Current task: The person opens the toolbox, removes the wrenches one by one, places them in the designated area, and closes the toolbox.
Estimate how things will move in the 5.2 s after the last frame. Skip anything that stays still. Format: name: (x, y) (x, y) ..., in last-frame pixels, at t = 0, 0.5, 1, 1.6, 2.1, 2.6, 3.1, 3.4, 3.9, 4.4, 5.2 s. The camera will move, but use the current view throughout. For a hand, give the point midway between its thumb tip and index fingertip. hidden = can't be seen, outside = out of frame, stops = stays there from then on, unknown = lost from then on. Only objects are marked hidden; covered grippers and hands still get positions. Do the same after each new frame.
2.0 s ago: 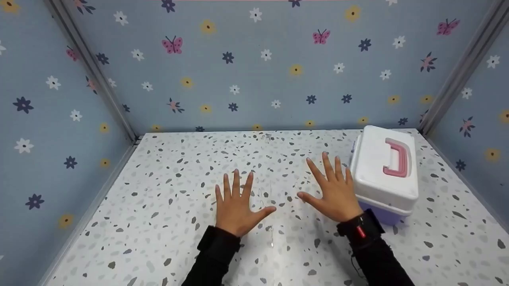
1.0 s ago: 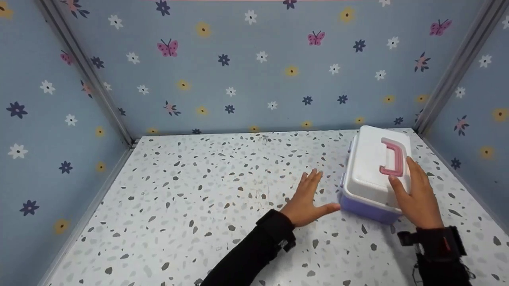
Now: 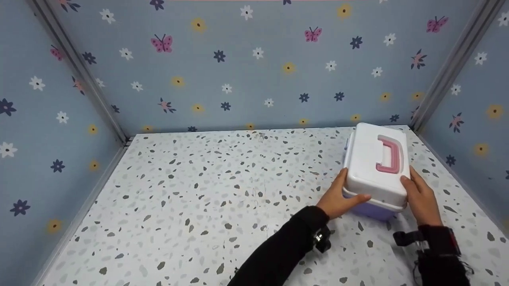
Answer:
purple toolbox with white lid: (375, 172) (370, 172) (353, 173) (332, 177) (311, 180) (296, 182) (286, 188) (282, 192) stops
left hand: (354, 176) (348, 176) (327, 180) (306, 185) (285, 187) (267, 191) (255, 197) (251, 200) (249, 198) (275, 192) (299, 204)
right hand: (402, 165) (396, 167) (376, 168) (353, 170) (331, 171) (315, 175) (305, 183) (302, 187) (305, 185) (313, 170) (305, 178)

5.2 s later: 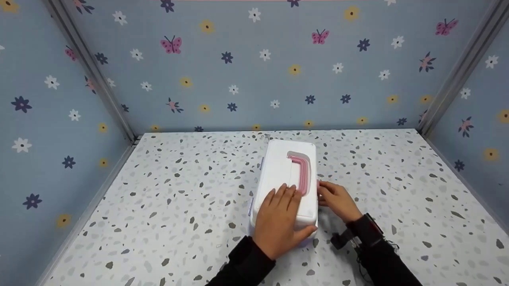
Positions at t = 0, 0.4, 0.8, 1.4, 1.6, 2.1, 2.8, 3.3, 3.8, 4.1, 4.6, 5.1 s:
left hand: (303, 205) (303, 205) (303, 205) (303, 205) (303, 205) (303, 204) (304, 205) (303, 205) (303, 204) (303, 205) (304, 204) (316, 219)
right hand: (309, 180) (310, 180) (310, 182) (312, 181) (313, 180) (315, 174) (323, 177) (317, 187) (311, 191) (309, 191) (312, 185) (312, 184)

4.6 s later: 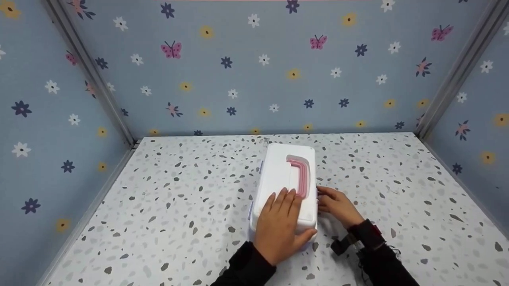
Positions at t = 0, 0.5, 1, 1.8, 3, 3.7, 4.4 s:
purple toolbox with white lid: (285, 195) (285, 196) (285, 196) (282, 192) (271, 191) (261, 194) (257, 196)
left hand: (303, 208) (315, 223) (313, 223) (299, 196) (217, 169) (189, 179) (187, 191)

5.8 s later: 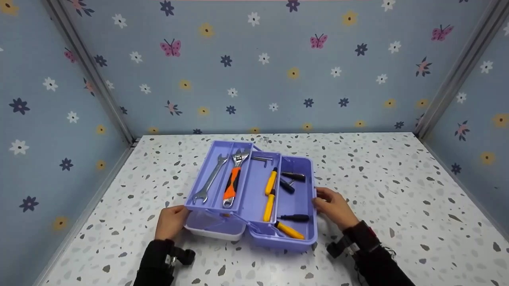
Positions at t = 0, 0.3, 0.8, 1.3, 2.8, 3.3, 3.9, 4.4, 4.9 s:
silver open-ended wrench: (212, 179) (212, 179) (212, 179) (212, 179) (214, 174) (206, 170) (203, 161) (239, 171) (281, 195)
left hand: (184, 209) (185, 202) (175, 176) (203, 154) (206, 178) (203, 168) (199, 160) (234, 170) (272, 197)
right hand: (306, 190) (305, 190) (303, 190) (303, 191) (303, 192) (304, 191) (306, 186) (312, 175) (290, 193)

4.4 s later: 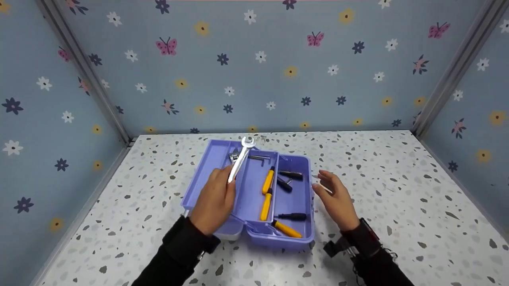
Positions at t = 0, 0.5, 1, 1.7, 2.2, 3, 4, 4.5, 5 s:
silver open-ended wrench: (235, 170) (277, 194) (289, 200) (322, 182) (346, 170) (338, 192) (335, 196) stops
left hand: (230, 169) (269, 196) (280, 205) (242, 186) (200, 174) (188, 178) stops
right hand: (310, 174) (287, 192) (276, 205) (309, 186) (335, 171) (331, 189) (329, 199) stops

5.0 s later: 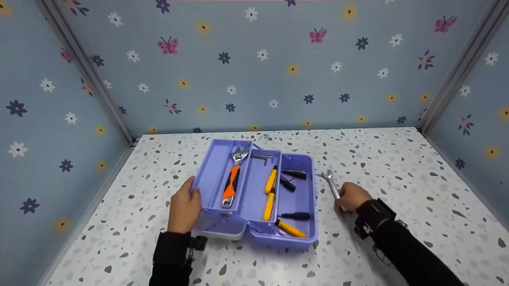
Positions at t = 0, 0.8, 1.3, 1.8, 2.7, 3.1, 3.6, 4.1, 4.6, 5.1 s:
orange-handled adjustable wrench: (234, 177) (234, 177) (234, 177) (234, 177) (234, 177) (234, 177) (232, 174) (224, 170) (220, 166) (241, 166)
left hand: (190, 178) (190, 178) (190, 178) (189, 177) (228, 174) (227, 183) (226, 182) (222, 172) (218, 165) (237, 160)
right hand: (332, 200) (316, 176) (305, 183) (304, 187) (304, 187) (303, 187) (303, 186) (304, 186) (307, 179) (310, 169)

